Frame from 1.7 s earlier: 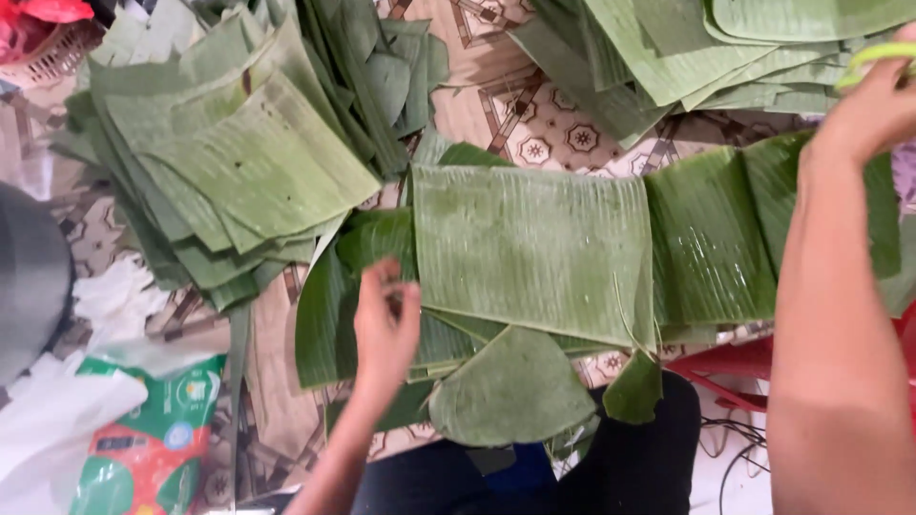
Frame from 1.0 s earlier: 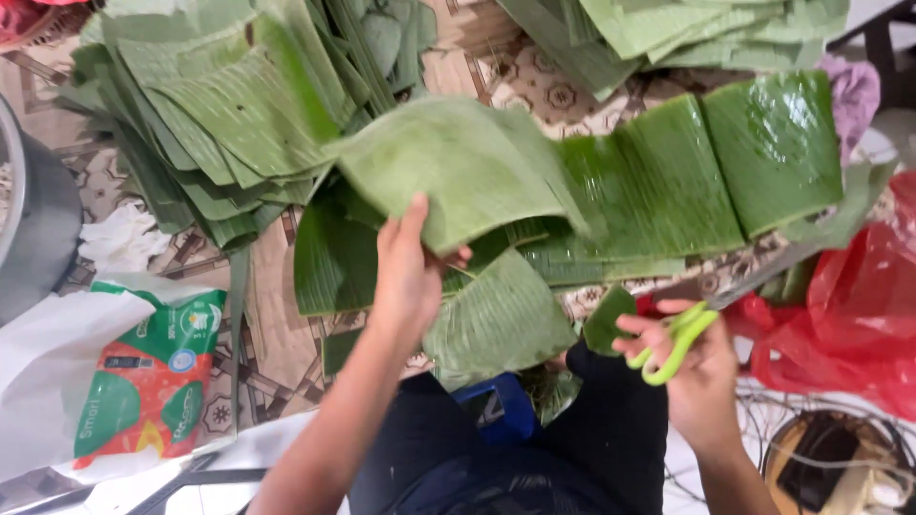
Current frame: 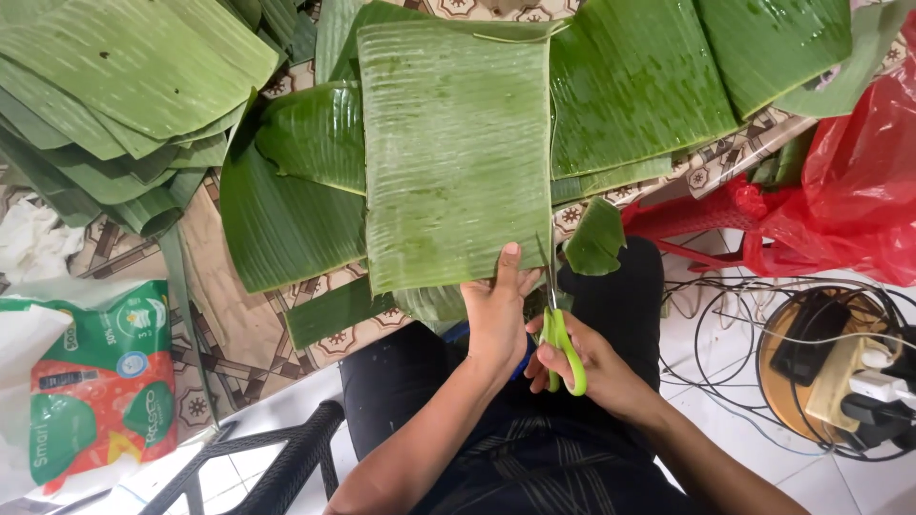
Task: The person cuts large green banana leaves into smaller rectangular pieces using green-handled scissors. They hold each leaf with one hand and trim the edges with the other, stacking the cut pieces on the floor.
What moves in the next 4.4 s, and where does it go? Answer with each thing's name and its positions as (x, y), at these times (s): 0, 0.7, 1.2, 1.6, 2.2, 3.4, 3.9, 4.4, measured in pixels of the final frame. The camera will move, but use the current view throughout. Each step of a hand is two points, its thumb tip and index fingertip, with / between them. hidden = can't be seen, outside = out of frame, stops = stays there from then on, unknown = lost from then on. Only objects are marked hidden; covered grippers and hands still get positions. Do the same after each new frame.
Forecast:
green-handled scissors: (554, 315) (558, 317) (565, 314) (569, 317) (575, 319) (573, 297) (574, 289) (563, 286)
large pale rectangular banana leaf piece: (457, 154) (466, 160) (469, 177) (481, 196) (493, 222) (478, 263) (480, 269) (453, 297)
left hand: (514, 261)/(507, 250) (523, 251)/(503, 311) (529, 271)/(535, 323) (527, 295)/(503, 340) (532, 325)/(533, 327) (513, 368)/(518, 392) (510, 380)/(520, 408) (480, 402)/(483, 434)
right hand: (537, 349)/(528, 330) (533, 346)/(530, 345) (539, 341)/(540, 348) (541, 340)/(544, 354) (555, 326)/(534, 341) (547, 301)/(532, 317) (548, 293)/(527, 309) (538, 291)/(534, 317)

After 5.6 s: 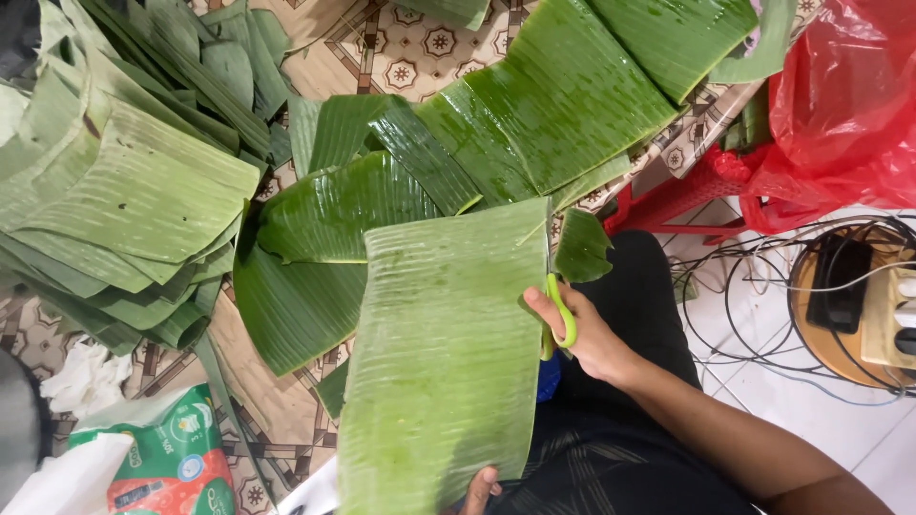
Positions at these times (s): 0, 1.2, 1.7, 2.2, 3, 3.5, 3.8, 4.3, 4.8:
green-handled scissors: (552, 280) (588, 198) outside outside (652, 109) outside outside outside outside
large pale rectangular banana leaf piece: (447, 358) (406, 346) outside outside outside outside hidden hidden hidden
long folded glossy banana leaf: (587, 93) (587, 93) (587, 93) (587, 93) (588, 72) (563, 27) (445, 42) (168, 76) outside
right hand: (527, 286)/(540, 314) (522, 260)/(542, 229) outside outside (674, 142)/(670, 95) outside unknown

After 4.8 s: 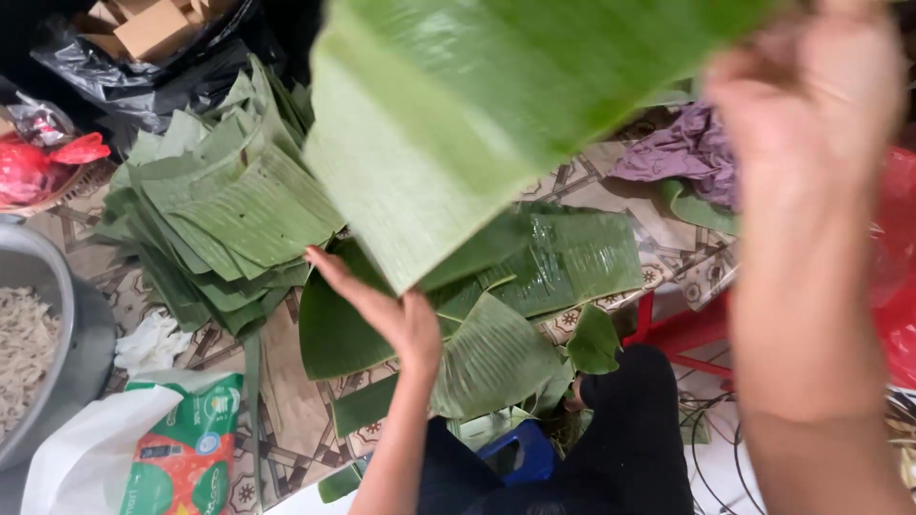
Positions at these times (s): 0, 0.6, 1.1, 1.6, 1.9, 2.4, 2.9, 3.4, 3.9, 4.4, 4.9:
green-handled scissors: (695, 128) (815, 189) (550, 384) (450, 378) (450, 411) (460, 394) (448, 340) (502, 287) (490, 378) (492, 364) (500, 364)
long folded glossy banana leaf: (472, 100) (572, 226) (565, 230) (546, 233) (540, 232) (557, 232) (550, 241) (562, 220) (491, 258) (478, 264) (472, 263)
small banana leaf tip: hidden hidden hidden hidden hidden (371, 316) (164, 413) hidden hidden hidden hidden
left hand: (406, 277)/(318, 256) (446, 334)/(418, 274) (427, 346)/(384, 288) (376, 366)/(363, 319) (375, 366)/(366, 318) (360, 362)/(360, 324) (181, 434)/(154, 440) (420, 375)/(399, 337) (375, 337)/(373, 321) (340, 337)/(361, 304) (334, 339)/(354, 307)

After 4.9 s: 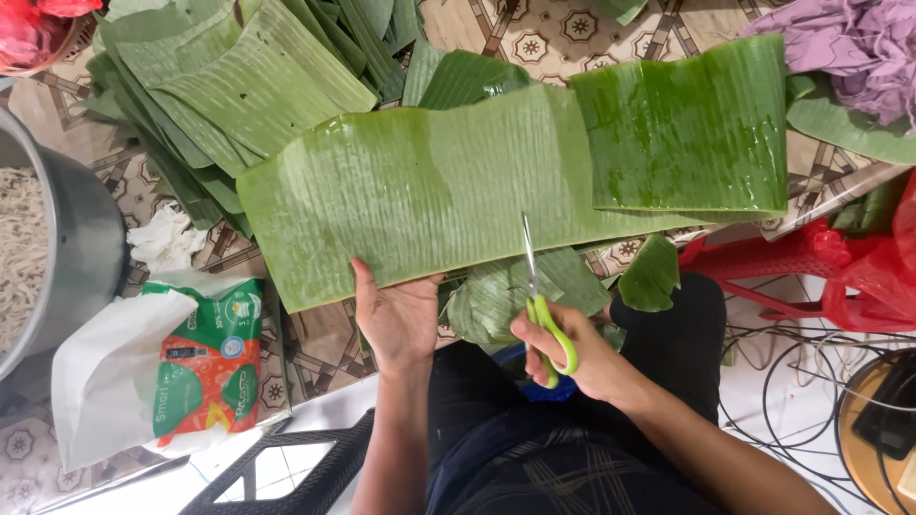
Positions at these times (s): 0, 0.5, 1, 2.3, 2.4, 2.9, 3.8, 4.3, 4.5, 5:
green-handled scissors: (538, 298) (572, 273) hidden (529, 345) (541, 354) (512, 289) (543, 296) (582, 284) (603, 283) (561, 230)
long folded glossy banana leaf: (515, 172) (506, 184) (830, 9) (493, 175) (490, 171) (502, 160) (500, 167) (550, 146) (551, 148) (533, 151)
wide rectangular banana leaf piece: hidden hidden (419, 254) (466, 281) stops
squarish banana leaf piece: hidden hidden hidden hidden hidden hidden (408, 222) (346, 218) stops
left hand: (349, 258)/(372, 220) (323, 270)/(345, 224) (339, 273)/(373, 241) (407, 250)/(318, 235) (400, 250)/(320, 233) (373, 276)/(315, 263) (446, 286)/(458, 276) (340, 276)/(319, 265) (324, 267)/(307, 244) (318, 271)/(310, 250)
right hand: (514, 325)/(519, 337) (541, 278)/(568, 255) (908, 108)/(907, 106) (513, 390)/(503, 355) (526, 398)/(519, 374) (486, 317)/(494, 323) (521, 330)/(531, 332) (561, 307)/(566, 311) (589, 283)/(576, 296) (523, 264)/(541, 242)

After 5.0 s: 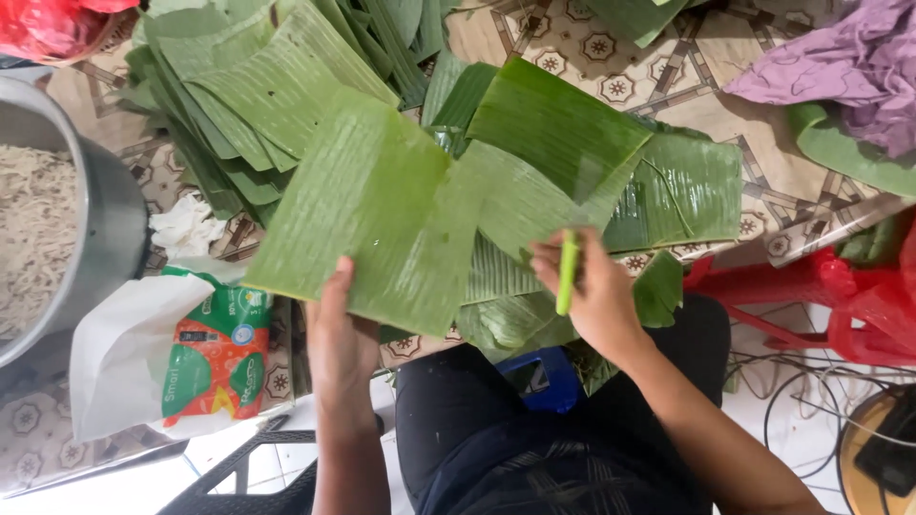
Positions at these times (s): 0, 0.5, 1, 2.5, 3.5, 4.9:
green-handled scissors: (572, 236) (561, 250) (582, 212) (628, 286) (628, 291) (623, 297)
squarish banana leaf piece: (372, 212) (335, 182) (477, 282) (468, 291) (474, 300) (495, 304)
left hand: (336, 260)/(329, 241) (392, 273)/(421, 257) (515, 321)/(459, 182) (449, 249)/(487, 230) (438, 261)/(480, 241) (467, 262)/(496, 251)
right hand: (534, 267)/(552, 247) (477, 293)/(507, 254) (534, 282)/(542, 245) (615, 359)/(621, 276) (617, 358)/(625, 292) (609, 371)/(617, 288)

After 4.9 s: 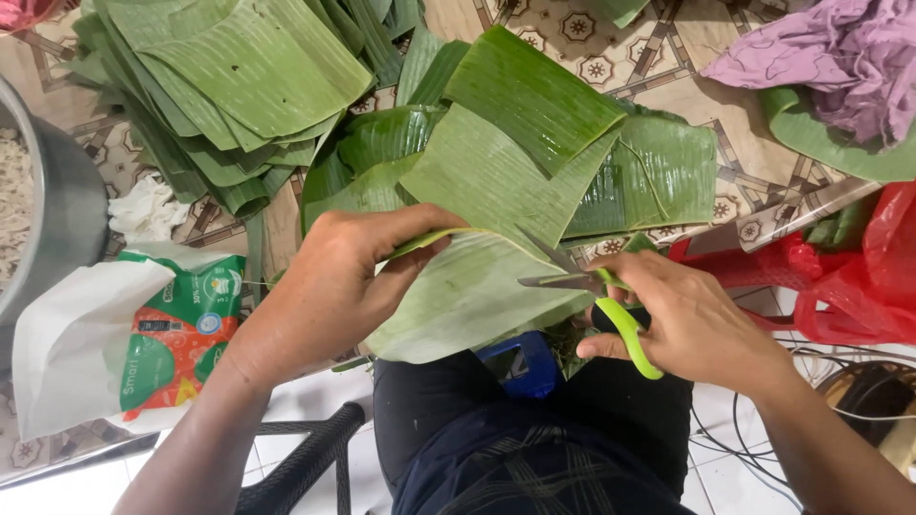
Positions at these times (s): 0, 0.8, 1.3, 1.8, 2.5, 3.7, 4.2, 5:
green-handled scissors: (598, 285) (587, 295) (586, 297) (583, 300) (574, 303) (558, 294) (600, 257) (592, 274)
squarish banana leaf piece: (465, 290) (462, 295) (465, 300) (479, 304) (457, 342) (488, 331) (475, 309) hidden
left hand: (437, 247)/(466, 236) (416, 254)/(461, 233) (437, 253)/(467, 241) (461, 259)/(476, 253) (473, 272)/(437, 295) (492, 306)/(503, 307) (477, 269)/(477, 286) unknown
right hand: (584, 359)/(592, 275) (570, 345)/(592, 296) (568, 356)/(589, 302) (568, 351)/(582, 303) (581, 334)/(577, 308) (560, 332)/(565, 303) (567, 297)/(576, 275) (563, 309)/(568, 288)

